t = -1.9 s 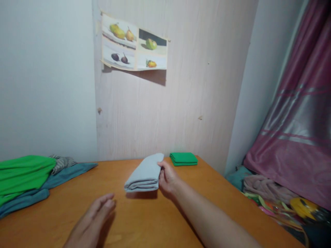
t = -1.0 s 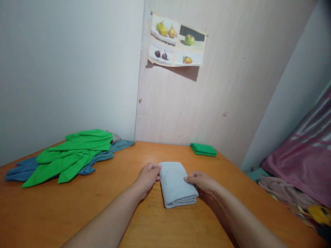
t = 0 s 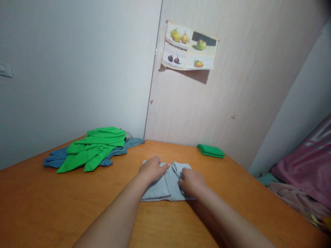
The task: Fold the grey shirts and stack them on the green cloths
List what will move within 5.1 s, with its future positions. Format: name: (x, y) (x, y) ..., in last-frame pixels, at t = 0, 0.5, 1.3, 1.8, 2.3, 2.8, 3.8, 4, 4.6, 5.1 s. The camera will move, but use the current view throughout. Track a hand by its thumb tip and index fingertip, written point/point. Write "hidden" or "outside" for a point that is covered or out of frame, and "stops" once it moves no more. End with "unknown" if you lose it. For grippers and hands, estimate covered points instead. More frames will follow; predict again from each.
grey polo shirt: (170, 183) (182, 181) (168, 181) (163, 182) (167, 182) (167, 177) (169, 178) (169, 178) (174, 179) (174, 197)
left hand: (169, 164)/(160, 165) (172, 184)/(165, 171) (127, 166)/(123, 168) (115, 179)/(118, 170) (135, 169)/(136, 160) (148, 166)/(145, 160) (144, 164)/(146, 164) (147, 167)/(149, 167) (142, 189)/(135, 188) (112, 225)/(119, 229)
right hand: (180, 181)/(183, 178) (217, 172)/(220, 176) (199, 183)/(198, 178) (199, 181)/(200, 175) (197, 174)/(194, 167) (192, 169)/(191, 164) (200, 172)/(194, 166) (199, 172)/(190, 162) (210, 176)/(208, 175) (238, 219)/(235, 218)

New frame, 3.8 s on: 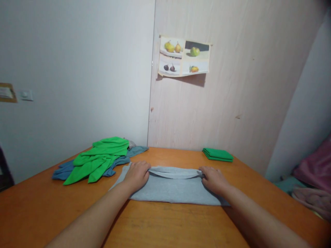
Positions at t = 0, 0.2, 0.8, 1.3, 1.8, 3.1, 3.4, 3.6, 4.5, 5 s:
grey polo shirt: (173, 186) (173, 186) (177, 187) (176, 208) (176, 226) (173, 219) (173, 219) (174, 216) (172, 213) (171, 211)
left hand: (147, 172)/(149, 172) (149, 175)/(151, 175) (143, 199)/(137, 198) (111, 239)/(117, 243) outside (144, 186)/(141, 176) (142, 178)/(141, 173) (145, 175)/(144, 171) (148, 173)/(147, 170) (147, 174)/(147, 172)
right hand: (206, 179)/(199, 172) (206, 179)/(196, 168) (217, 182)/(215, 182) (252, 233)/(249, 233) outside (216, 194)/(217, 183) (218, 190)/(217, 183) (207, 178)/(207, 175) (188, 176)/(190, 174) (187, 169)/(188, 169)

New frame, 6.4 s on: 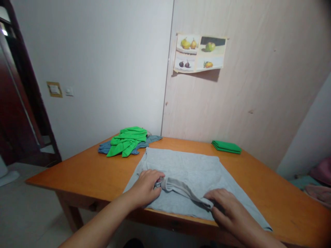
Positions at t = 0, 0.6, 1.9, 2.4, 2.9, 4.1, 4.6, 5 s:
left hand: (157, 189)/(163, 182) (154, 200)/(159, 201) (146, 152)/(144, 153) unknown
right hand: (215, 209)/(207, 202) (223, 211)/(215, 211) (224, 162)/(227, 162) (217, 154)/(217, 156) (213, 157)/(215, 156) (216, 152)/(217, 151) (201, 159)/(204, 156) (192, 160)/(193, 155)

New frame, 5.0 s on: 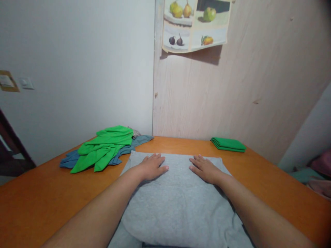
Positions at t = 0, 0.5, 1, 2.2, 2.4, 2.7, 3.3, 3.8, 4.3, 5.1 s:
grey polo shirt: (177, 198) (180, 206) (183, 206) (182, 205) (180, 205) (178, 199) (178, 195) (178, 197) (180, 207) (181, 207)
left hand: (168, 169)/(165, 159) (168, 172)/(166, 165) (178, 211)/(179, 203) (163, 205)/(164, 194) (151, 176)/(152, 170) (141, 161)/(139, 164) (138, 157)/(140, 156) (134, 154)/(137, 153) (129, 160)/(132, 160) (163, 155)/(163, 152)
right hand: (191, 166)/(191, 159) (192, 170)/(192, 162) (197, 205)/(193, 184) (227, 210)/(220, 194) (226, 192)/(220, 182) (219, 170)/(215, 166) (215, 160)/(210, 155) (221, 159)/(218, 159) (230, 168)/(228, 167) (214, 153)/(211, 150)

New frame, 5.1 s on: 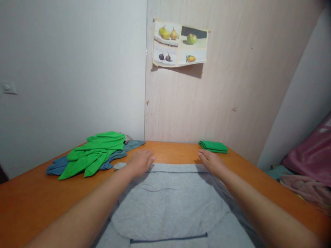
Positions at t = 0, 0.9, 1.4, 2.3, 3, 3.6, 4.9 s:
grey polo shirt: (171, 207) (168, 206) (168, 207) (170, 202) (167, 200) (168, 201) (170, 204)
left hand: (154, 158)/(154, 156) (172, 179)/(170, 169) unknown
right hand: (199, 154)/(198, 152) (173, 177)/(176, 167) (192, 171)/(200, 167) (175, 175)/(180, 167) unknown

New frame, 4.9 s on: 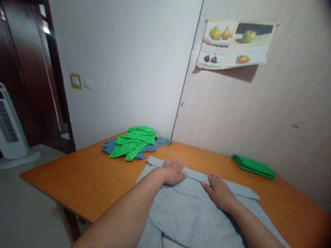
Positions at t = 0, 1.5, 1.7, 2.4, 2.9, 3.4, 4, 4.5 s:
grey polo shirt: (194, 210) (190, 204) (189, 204) (189, 207) (193, 208) stops
left hand: (187, 176)/(184, 165) (196, 194)/(193, 175) (196, 194)/(192, 176) (197, 195)/(193, 176) (196, 195)/(193, 176) (197, 196)/(194, 177) (194, 183)/(190, 173) (172, 164)/(162, 156)
right hand: (203, 184)/(209, 176) (218, 180)/(231, 179) (224, 178)/(238, 180) (223, 181)/(237, 181) (210, 184)/(216, 176) (200, 186)/(203, 175) (195, 188)/(198, 177) unknown

